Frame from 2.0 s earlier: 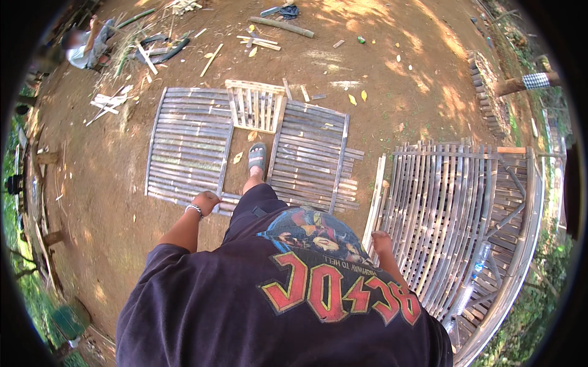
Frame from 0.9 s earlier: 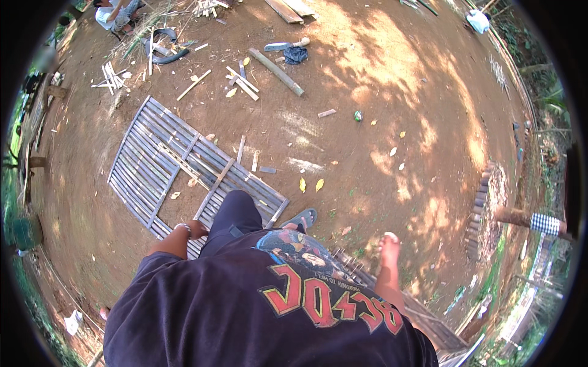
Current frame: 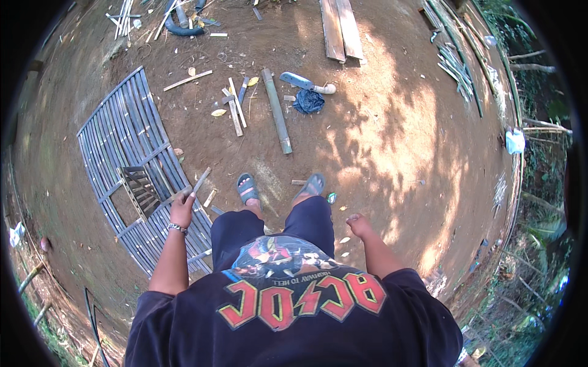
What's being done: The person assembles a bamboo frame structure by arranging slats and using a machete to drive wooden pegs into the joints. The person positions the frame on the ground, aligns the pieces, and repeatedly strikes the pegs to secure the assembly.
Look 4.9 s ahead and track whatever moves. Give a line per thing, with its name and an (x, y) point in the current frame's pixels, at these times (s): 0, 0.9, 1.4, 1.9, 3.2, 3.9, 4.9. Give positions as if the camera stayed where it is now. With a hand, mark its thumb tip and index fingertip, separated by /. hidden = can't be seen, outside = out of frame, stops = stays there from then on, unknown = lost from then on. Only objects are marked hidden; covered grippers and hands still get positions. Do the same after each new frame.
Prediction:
machete with wooden handle: (306, 83) (304, 83) (317, 73) (321, 166) (164, 280) (144, 258) (114, 240)
left hand: (193, 198)/(192, 195) (305, 236)/(307, 240) (316, 271)/(317, 274) (260, 298)/(263, 296) (155, 344)/(154, 341) (126, 329)/(127, 329) (114, 241)/(116, 242)
right hand: (344, 220)/(348, 217) (323, 89)/(321, 85) (335, 87)/(337, 80) (332, 174)/(339, 172) (181, 291)/(186, 283) (154, 268)/(160, 260) (120, 249)/(124, 244)

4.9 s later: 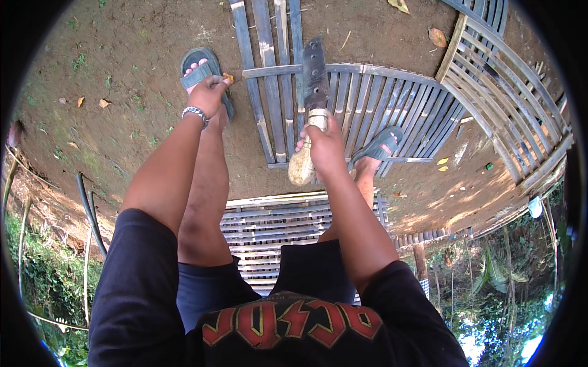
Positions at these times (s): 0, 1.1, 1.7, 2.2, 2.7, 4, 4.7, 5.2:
machete with wooden handle: (316, 101) (320, 103) (343, 88) (326, 99) (342, 93) (326, 100) (326, 97) (327, 103)
left hand: (227, 81)/(222, 83) (232, 65)/(226, 68) (240, 27)/(238, 29) (240, 33)/(238, 34) (245, 26)/(241, 31) stops
right hand: (309, 128)/(315, 112) (315, 126)/(326, 106) (325, 120)/(340, 96) (323, 124)/(329, 105) (333, 118)/(335, 107) (322, 124)/(329, 105) (322, 125)/(334, 104) (324, 129)/(335, 108)

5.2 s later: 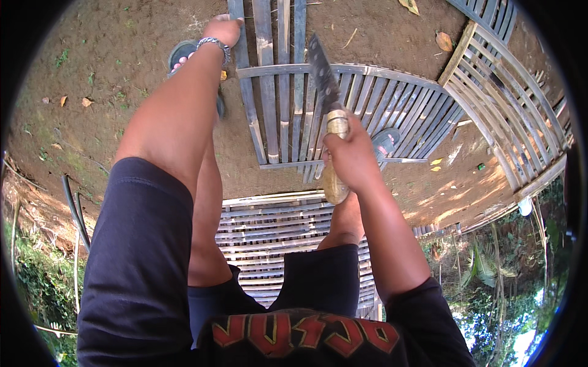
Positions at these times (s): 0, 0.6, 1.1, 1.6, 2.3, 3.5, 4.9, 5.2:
machete with wooden handle: (333, 106) (324, 109) (349, 97) (380, 118) (378, 153) (335, 121) (349, 111) (349, 111)
left hand: (241, 17)/(237, 19) (242, 19)/(238, 21) (242, 19)/(237, 19) (285, 39)/(281, 27) (290, 43)/(292, 41) (286, 44)/(297, 40) (296, 54)/(298, 53) (297, 55)/(298, 53)
right hand: (329, 134)/(339, 110) (321, 138)/(334, 116) (351, 129)/(353, 107) (369, 147)/(374, 125) (369, 183)/(374, 160) (325, 146)/(324, 130) (353, 123)/(347, 126) (353, 124)/(345, 130)

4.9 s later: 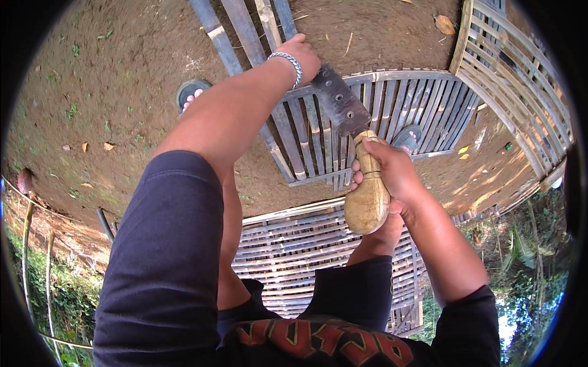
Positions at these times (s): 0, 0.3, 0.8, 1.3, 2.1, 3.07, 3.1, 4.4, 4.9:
machete with wooden handle: (358, 128) (359, 128) (357, 127) (350, 130) (345, 134) (334, 130) (333, 131) (394, 158) (393, 162)
left hand: (297, 72)/(300, 70) (299, 73)/(300, 70) (300, 75)/(301, 72) (303, 74)/(302, 73) (302, 73)/(301, 73) (298, 72)/(299, 69) (298, 73)/(299, 69) (295, 68)/(290, 66) (286, 80)/(281, 78)
right hand: (364, 141)/(359, 143) (364, 141)/(358, 147) (361, 140)/(353, 145) (350, 145)/(342, 150) (341, 146)/(332, 150) (325, 140)/(321, 145) (324, 141)/(320, 146) (387, 181)/(383, 174) (385, 186)/(382, 180)

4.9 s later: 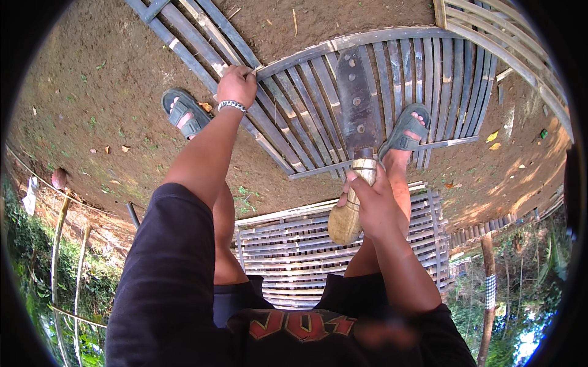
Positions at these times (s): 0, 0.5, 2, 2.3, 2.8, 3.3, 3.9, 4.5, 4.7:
machete with wooden handle: (362, 143) (364, 143) (362, 145) (358, 150) (357, 155) (320, 143) (263, 129) (242, 123) (240, 123)
left hand: (252, 72)/(250, 72) (262, 56)/(266, 54) (251, 69)/(250, 70) (252, 65)/(250, 65) (254, 65)/(257, 68) (255, 64)/(251, 66) (259, 59)/(256, 58) (260, 63)/(262, 61) (259, 66)/(262, 62)
right hand: (349, 173)/(351, 166) (351, 173)/(352, 165) (347, 176)/(350, 164) (343, 179)/(347, 168) (341, 186)/(345, 171) (307, 175)/(313, 164) (244, 148)/(253, 145) (219, 136)/(229, 136) (218, 138)/(227, 136)

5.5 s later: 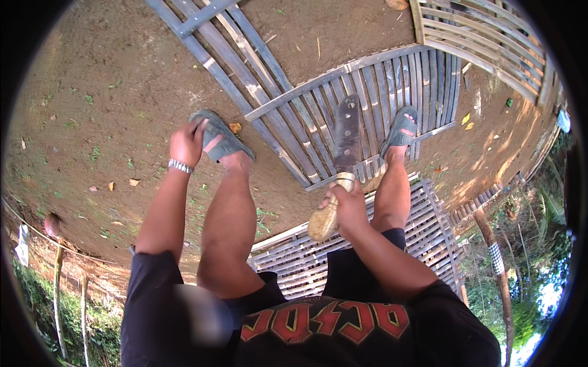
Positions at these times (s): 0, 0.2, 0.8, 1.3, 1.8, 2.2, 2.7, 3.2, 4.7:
machete with wooden handle: (345, 165) (368, 178) (341, 208) (492, 191) (556, 124) (490, 243) (267, 237) (270, 199) (311, 145)
small slatted bamboo door with diagonal brace: (485, 41) (485, 41) (485, 41) (485, 41) (492, 30) (456, 32) outside (299, 7) (323, 2)
left hand: (202, 129)/(199, 125) (170, 182)/(165, 174) (135, 126)/(129, 121) (240, 212)/(230, 198) (57, 158)/(52, 158) outside (284, 6)/(261, 13) (268, 54)/(270, 25) (269, 53)/(296, 37)
right hand: (330, 185)/(336, 179) (351, 191)/(354, 187) (320, 226)/(331, 217) (459, 212)/(481, 204) (551, 145)/(555, 137) (466, 282)/(479, 255) (255, 258)/(265, 246) (255, 220)/(268, 212) (288, 168)/(309, 161)

